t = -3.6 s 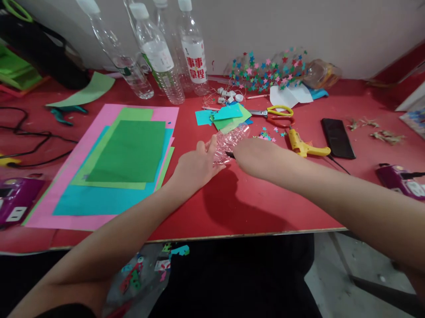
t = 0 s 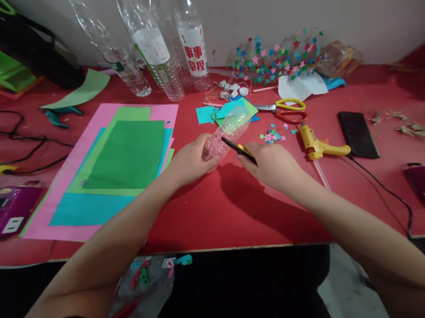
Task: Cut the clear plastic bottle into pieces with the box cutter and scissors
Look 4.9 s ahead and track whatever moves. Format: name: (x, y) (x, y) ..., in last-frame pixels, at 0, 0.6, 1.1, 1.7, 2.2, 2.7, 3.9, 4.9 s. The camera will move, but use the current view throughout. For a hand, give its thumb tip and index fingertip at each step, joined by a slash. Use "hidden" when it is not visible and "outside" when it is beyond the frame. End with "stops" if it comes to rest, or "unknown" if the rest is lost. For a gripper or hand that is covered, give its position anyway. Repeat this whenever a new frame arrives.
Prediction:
clear plastic bottle (neck section): (222, 139) (225, 139) (233, 142) (237, 141) (228, 140) (217, 135) (220, 135) (227, 137)
yellow and black box cutter: (243, 152) (245, 149) (243, 153) (242, 154) (243, 151) (252, 148) (247, 152) (239, 151)
left hand: (218, 158)/(213, 141) (220, 160)/(219, 130) (224, 162)/(224, 134) (225, 164)/(226, 137) (223, 159)/(220, 133) (215, 153)/(209, 133) (216, 155)/(210, 130) (219, 159)/(227, 136)
right hand: (243, 154)/(247, 157) (244, 154)/(248, 156) (253, 157)/(255, 163) (257, 161)/(253, 168) (249, 156)/(254, 167) (250, 153)/(251, 162) (247, 158)/(250, 159) (261, 155)/(256, 162)

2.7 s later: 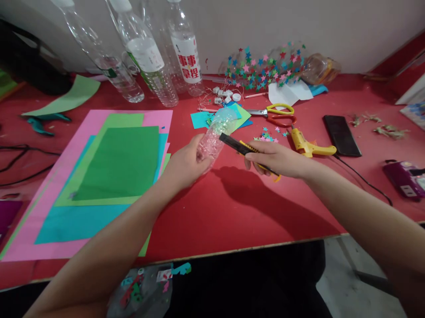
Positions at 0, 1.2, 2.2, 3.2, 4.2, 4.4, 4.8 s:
clear plastic bottle (neck section): (213, 140) (216, 139) (222, 141) (221, 140) (216, 139) (217, 141) (208, 141)
yellow and black box cutter: (248, 151) (242, 155) (235, 154) (232, 152) (234, 155) (231, 156) (227, 153)
left hand: (211, 157)/(205, 137) (212, 159)/(206, 134) (215, 162)/(223, 140) (218, 159)/(220, 136) (214, 154)/(213, 128) (214, 154)/(213, 129) (202, 145)/(198, 122)
right hand: (246, 156)/(247, 164) (242, 160)/(245, 162) (256, 158)/(252, 164) (240, 156)/(243, 157) (241, 159)/(245, 159) (246, 159)/(243, 162) (239, 160)/(239, 159)

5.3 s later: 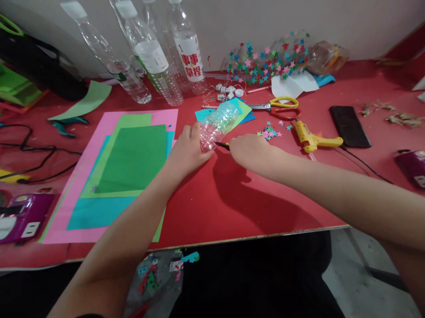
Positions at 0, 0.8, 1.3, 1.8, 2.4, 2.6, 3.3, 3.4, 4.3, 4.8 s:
clear plastic bottle (neck section): (212, 133) (216, 143) (212, 140) (213, 141) (209, 140) (209, 138) (199, 138) (201, 138) (202, 145) (204, 140)
clear plastic bottle bottom section: hidden hidden hidden hidden hidden hidden hidden hidden (237, 132) (241, 124)
yellow and black box cutter: (226, 146) (228, 161) (227, 159) (232, 156) (227, 156) (224, 152) (237, 148) (241, 140) (251, 128) (255, 125)
left hand: (213, 151)/(203, 123) (216, 164)/(204, 136) (215, 161)/(206, 136) (213, 161)/(208, 139) (210, 156)/(205, 140) (207, 155)/(203, 147) (191, 141)/(194, 138) (190, 141)/(194, 138) (205, 143)/(199, 130) (210, 142)/(203, 130)
right hand: (240, 150)/(236, 152) (248, 166)/(243, 169) (233, 164)/(238, 164) (241, 160)/(244, 162) (236, 160)/(237, 160) (237, 156)/(235, 158) (236, 153)/(243, 154) (237, 146)/(245, 147) (241, 144)/(246, 120) (247, 136)/(252, 112)

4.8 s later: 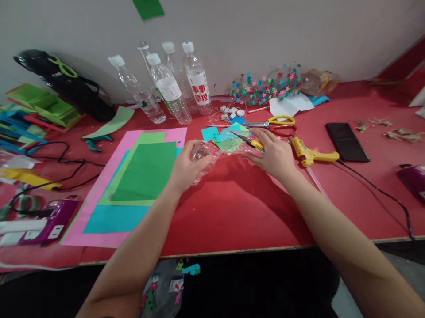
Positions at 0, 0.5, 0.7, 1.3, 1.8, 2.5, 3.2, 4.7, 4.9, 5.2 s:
clear plastic bottle (neck section): (207, 155) (207, 164) (207, 167) (210, 161) (208, 164) (210, 171) (201, 166) (199, 164) (192, 161) (180, 151)
yellow and black box cutter: (252, 142) (231, 162) (228, 166) (225, 170) (225, 170) (234, 167) (246, 151) (265, 114) stops
white tissue: (290, 104) (290, 104) (290, 104) (290, 104) (290, 104) (290, 104) (290, 104) (290, 99) (317, 70) (216, 155)
left hand: (212, 157)/(206, 147) (205, 158)/(203, 158) (207, 160)/(201, 156) (212, 167)/(205, 160) (208, 167)/(202, 160) (213, 168)/(206, 154) (200, 159)/(195, 151) (199, 157)/(193, 149) (191, 153)/(183, 145) (177, 148)/(166, 141)
right hand: (245, 152)/(249, 131) (234, 170)/(236, 168) (234, 172)/(235, 173) (239, 178)/(234, 178) (235, 176)/(232, 176) (236, 170)/(237, 171) (238, 147)/(249, 164) (301, 88)/(299, 94) (315, 73)/(308, 79) (223, 168)/(221, 170)

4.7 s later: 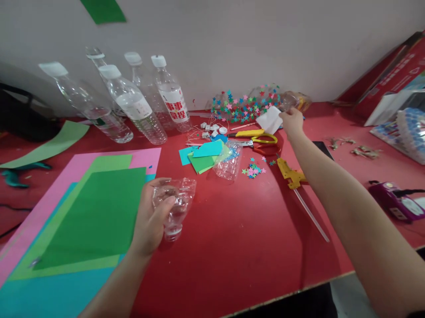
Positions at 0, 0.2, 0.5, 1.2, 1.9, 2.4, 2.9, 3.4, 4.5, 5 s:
clear plastic bottle (neck section): (175, 203) (166, 200) (148, 192) (159, 193) (181, 205) (160, 193) (144, 189) (162, 190) (187, 182) (191, 185)
white tissue: (271, 119) (298, 98) (194, 188) (191, 224) (196, 223) (170, 226) (205, 217) (175, 250) outside outside
left hand: (174, 195)/(167, 183) (164, 192)/(153, 180) (142, 189)/(127, 180) (157, 192)/(151, 181) (188, 210)/(182, 193) (160, 196)/(158, 184) (143, 190)/(144, 183) (161, 190)/(159, 182) (182, 178)/(188, 174) (195, 181)/(194, 175)
right hand: (280, 109)/(278, 114) (294, 99)/(288, 105) (205, 204)/(203, 205) (194, 214)/(185, 212) (221, 200)/(211, 203) (167, 254)/(154, 236) (211, 215)/(200, 216) (189, 251)/(187, 251) outside (191, 285)/(178, 278)

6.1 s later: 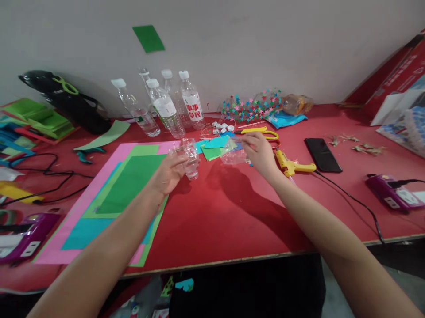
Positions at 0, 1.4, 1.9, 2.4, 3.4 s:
clear plastic bottle (neck section): (189, 158) (216, 174) (222, 182) (219, 172) (206, 167)
clear plastic bottle bottom section: (234, 151) (227, 174) (232, 181) (233, 181) (226, 172)
left hand: (190, 155)/(189, 149) (230, 188)/(221, 164) (228, 190)/(228, 172) (218, 165)/(232, 167) (213, 162)/(214, 159)
right hand: (240, 145)/(232, 142) (231, 173)/(225, 164) (234, 181)/(219, 175) (238, 174)/(224, 160) (225, 174)/(219, 169)

